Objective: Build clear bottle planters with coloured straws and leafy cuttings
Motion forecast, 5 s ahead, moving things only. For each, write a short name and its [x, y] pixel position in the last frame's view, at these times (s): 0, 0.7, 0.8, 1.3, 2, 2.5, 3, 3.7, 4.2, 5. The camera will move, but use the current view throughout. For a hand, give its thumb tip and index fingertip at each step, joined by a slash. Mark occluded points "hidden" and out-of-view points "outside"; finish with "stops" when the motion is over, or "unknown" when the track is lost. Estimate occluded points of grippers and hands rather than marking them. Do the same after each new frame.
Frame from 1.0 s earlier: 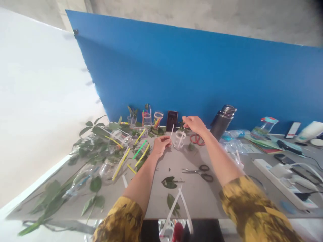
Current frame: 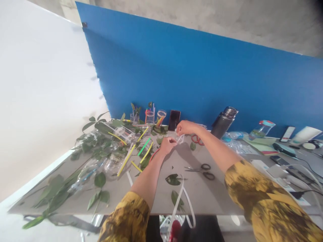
left hand: [176, 145]/[176, 144] [176, 142]/[174, 142] [175, 143]/[174, 142] [174, 142]/[174, 142] [175, 140]/[173, 134] [179, 142]/[178, 137] [178, 142]/[177, 138] [180, 145]/[177, 136] [176, 145]/[174, 138] [163, 139]/[165, 136]
right hand: [179, 136]/[177, 134] [177, 136]/[178, 134] [177, 135]/[177, 134] [176, 135]/[177, 134] [178, 132]/[179, 133] [182, 136]/[183, 135] [179, 138]/[180, 135] [179, 139]/[180, 134] [184, 125]/[183, 127] [192, 128]/[186, 132]

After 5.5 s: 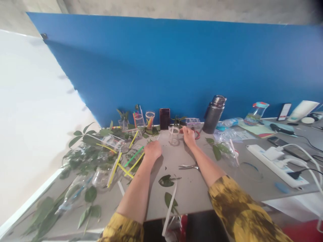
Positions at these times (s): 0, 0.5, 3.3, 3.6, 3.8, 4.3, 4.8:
red straw: hidden [170, 146] [179, 128] stops
left hand: [159, 151]/[160, 149] [168, 135]/[166, 137] unknown
right hand: [183, 125]/[178, 131] [187, 123]/[183, 127] [177, 133]/[178, 128] [176, 135]/[177, 135] [176, 135]/[177, 136] stops

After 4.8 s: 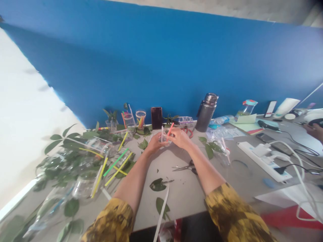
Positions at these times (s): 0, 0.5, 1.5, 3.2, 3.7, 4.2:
red straw: [170, 130] [170, 131] [162, 133] [170, 132] stops
left hand: [169, 143]/[169, 135] [168, 146]/[162, 127] [162, 143]/[162, 145] [169, 146]/[168, 136] stops

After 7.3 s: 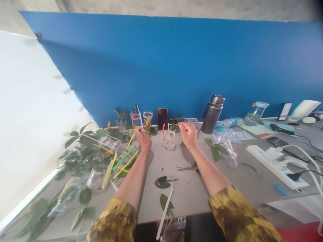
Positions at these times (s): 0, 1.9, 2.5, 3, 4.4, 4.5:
left hand: [148, 130]/[150, 126] [168, 148]/[165, 132] [171, 148]/[170, 137] [171, 148]/[170, 140] unknown
right hand: [181, 125]/[178, 126] [168, 136]/[170, 137] [168, 138]/[169, 138] [169, 137]/[169, 141] [169, 140]/[169, 143] [169, 140]/[169, 142]

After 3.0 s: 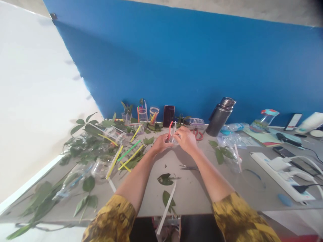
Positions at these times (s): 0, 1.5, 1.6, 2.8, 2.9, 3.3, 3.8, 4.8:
right hand: [174, 135]/[174, 138] [174, 137]/[174, 140] [174, 137]/[174, 140] [174, 136]/[174, 141] [173, 138]/[172, 139] [173, 135]/[172, 139] [171, 136]/[170, 140] [171, 135]/[170, 134]

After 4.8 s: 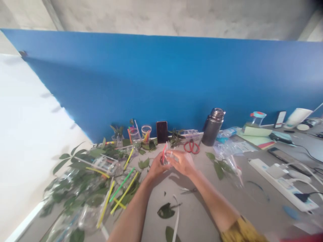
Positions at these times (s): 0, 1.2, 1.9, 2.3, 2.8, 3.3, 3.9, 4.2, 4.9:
right hand: [167, 158]/[166, 155] [168, 158]/[168, 160] [174, 153]/[172, 152] [177, 151]/[175, 153] [177, 151]/[176, 156] [161, 148]/[160, 152] [150, 135]/[149, 134] [150, 133]/[149, 134] [155, 118]/[155, 118]

